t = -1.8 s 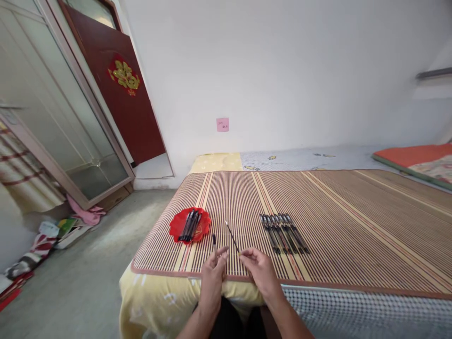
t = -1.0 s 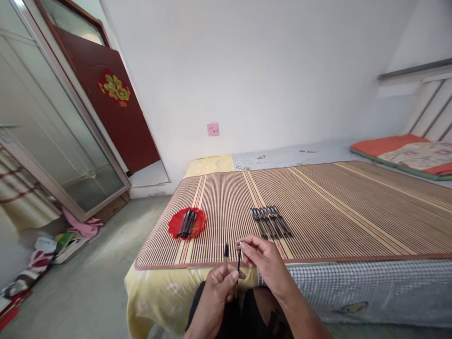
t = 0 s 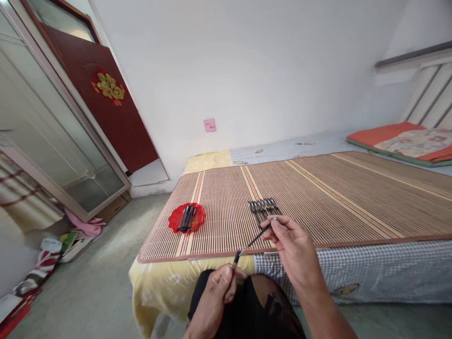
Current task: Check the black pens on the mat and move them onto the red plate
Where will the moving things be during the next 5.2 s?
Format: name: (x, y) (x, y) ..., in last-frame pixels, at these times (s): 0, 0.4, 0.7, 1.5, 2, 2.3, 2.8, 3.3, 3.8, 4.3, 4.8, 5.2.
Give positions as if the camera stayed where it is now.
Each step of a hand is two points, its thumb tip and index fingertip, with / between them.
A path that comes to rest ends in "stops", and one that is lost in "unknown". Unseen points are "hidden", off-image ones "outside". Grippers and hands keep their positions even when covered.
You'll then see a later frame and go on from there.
black pen (barrel): (233, 267) (234, 267) (234, 268) (234, 269) (231, 266) (231, 265) (233, 264) (232, 262) (229, 261) (229, 257) (228, 260) (227, 261)
pen refill with silver tip: (258, 236) (260, 234) (259, 234) (256, 236) (237, 251) (238, 246) hidden hidden hidden hidden hidden hidden
left hand: (230, 265)/(242, 280) (230, 265)/(244, 280) (231, 266)/(243, 281) (231, 267)/(242, 280) (229, 263)/(241, 279) (228, 263)/(243, 276) (231, 264)/(244, 277) (229, 262)/(241, 274) (229, 259)/(238, 269) (226, 257)/(236, 266) (225, 260)/(229, 264) (225, 259)/(229, 263)
right hand: (271, 221)/(268, 220) (275, 218)/(272, 219) (273, 218)/(270, 219) (268, 217)/(266, 215) (239, 242)/(235, 245) (243, 238)/(234, 236) (243, 232)/(234, 237) (239, 235)/(231, 238) (234, 236)/(229, 239) (231, 236)/(228, 243) (234, 224)/(228, 230) (251, 207)/(246, 207)

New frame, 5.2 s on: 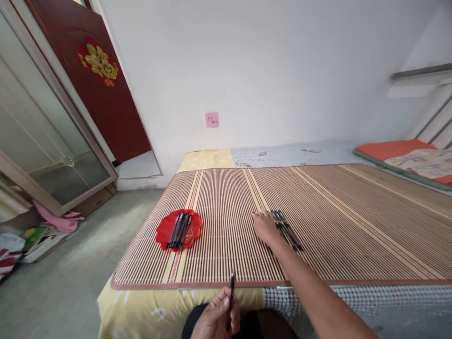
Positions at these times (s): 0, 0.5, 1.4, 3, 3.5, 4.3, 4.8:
black pen (barrel): (231, 298) (235, 300) (234, 302) (176, 229) (178, 229) (175, 231) (175, 231)
pen cap: (254, 216) (242, 224) (246, 257) (179, 217) (181, 217) hidden hidden
left hand: (229, 296)/(232, 300) (233, 297)/(236, 300) (232, 302)/(236, 302) (177, 223)/(174, 227) (179, 223)/(175, 223) (220, 325)/outside (211, 338)/(237, 337)
right hand: (258, 221)/(251, 219) (243, 224)/(244, 222) (246, 255)/(242, 250) unknown

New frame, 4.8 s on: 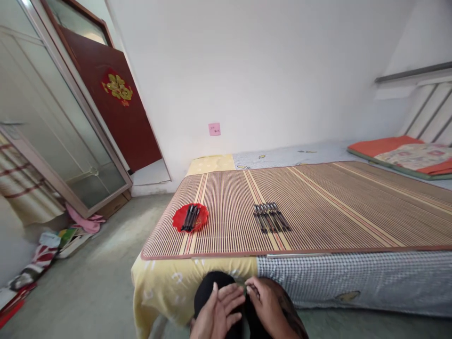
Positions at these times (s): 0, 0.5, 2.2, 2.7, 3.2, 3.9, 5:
black pen (barrel): (261, 223) (261, 223) (260, 220) (258, 220) (247, 223) (212, 248) (218, 232)
pen refill with silver tip: hidden hidden (253, 217) (253, 217) (253, 217) (257, 218) (228, 221)
left hand: (216, 281)/(235, 283) (201, 280)/(224, 273) unknown
right hand: (249, 285)/(245, 289) (259, 288)/(256, 291) (265, 228)/(258, 228) (264, 230)/(257, 227) (254, 232)/(250, 230) (258, 223)/(258, 223) (231, 230)/(232, 238)

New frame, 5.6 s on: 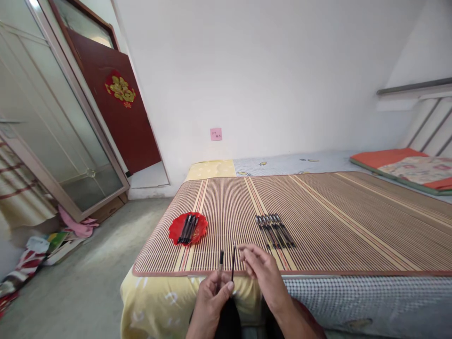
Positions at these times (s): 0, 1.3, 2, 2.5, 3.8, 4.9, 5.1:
black pen (barrel): (220, 267) (236, 289) (238, 292) (237, 295) (239, 295) (245, 297) (246, 295)
pen refill with silver tip: (233, 265) (270, 258) (273, 267) (277, 269) (271, 280) hidden hidden
left hand: (235, 281)/(230, 286) (234, 288)/(247, 302) (234, 291)/(248, 306) (238, 298)/(243, 304) (239, 300)/(247, 306) (242, 295)/(254, 308) (243, 295)/(255, 308)
right hand: (244, 249)/(237, 248) (287, 240)/(281, 238) (291, 248)/(283, 244) (288, 248)/(280, 243) (274, 262)/(266, 257) (250, 263)/(251, 269) (252, 262)/(241, 263)

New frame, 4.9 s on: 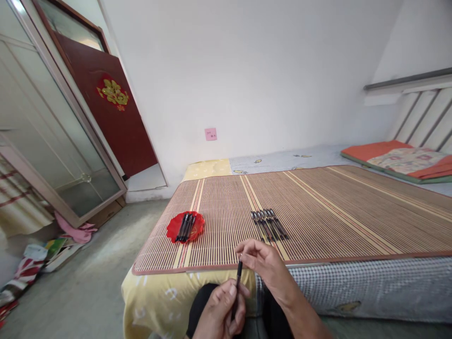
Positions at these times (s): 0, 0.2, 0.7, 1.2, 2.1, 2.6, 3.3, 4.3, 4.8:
black pen (barrel): (237, 284) (238, 282) (237, 281) (236, 281) (236, 280) (232, 278) (222, 272) stops
pen cap: (254, 216) (254, 216) (254, 216) (254, 216) (254, 216) (254, 216) (254, 216) (241, 218) (237, 228)
left hand: (234, 283)/(246, 295) (235, 283)/(247, 294) (236, 285)/(244, 290) (235, 283)/(244, 289) (235, 284)/(242, 288) (236, 284)/(235, 286) (225, 276)/(231, 279) (222, 271)/(229, 276) (222, 271)/(228, 276)
right hand: (241, 253)/(243, 259) (242, 252)/(232, 254) (242, 251)/(232, 250) (239, 251)/(233, 253) (237, 254)/(231, 255) (232, 253)/(231, 257) (244, 233)/(240, 230) (236, 225)/(238, 223) (231, 228)/(233, 227)

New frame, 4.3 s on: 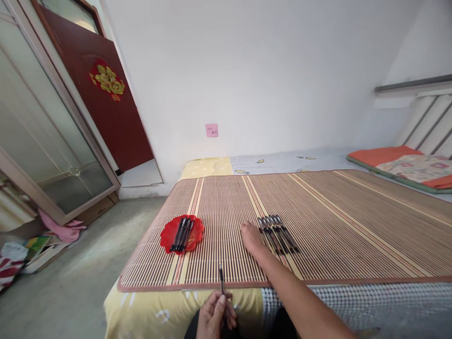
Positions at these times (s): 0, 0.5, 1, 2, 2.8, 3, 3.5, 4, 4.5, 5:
black pen (barrel): (223, 290) (222, 292) (224, 295) (222, 295) (176, 234) (179, 230) (179, 233) stops
pen cap: (244, 225) (240, 237) (227, 258) (218, 273) (177, 222) (182, 219) (183, 222) hidden hidden hidden
left hand: (225, 294)/(232, 297) (225, 295)/(232, 299) (226, 297)/(232, 301) (223, 298)/(231, 303) (179, 236)/(176, 239) (181, 225)/(178, 229) (181, 229)/(177, 230) (187, 259)/(185, 270) (216, 305)/(216, 316) (226, 319)/(225, 333)
right hand: (238, 232)/(241, 230) (234, 236)/(236, 235) (225, 258)/(227, 255) (219, 282)/(222, 279) outside outside outside outside outside outside

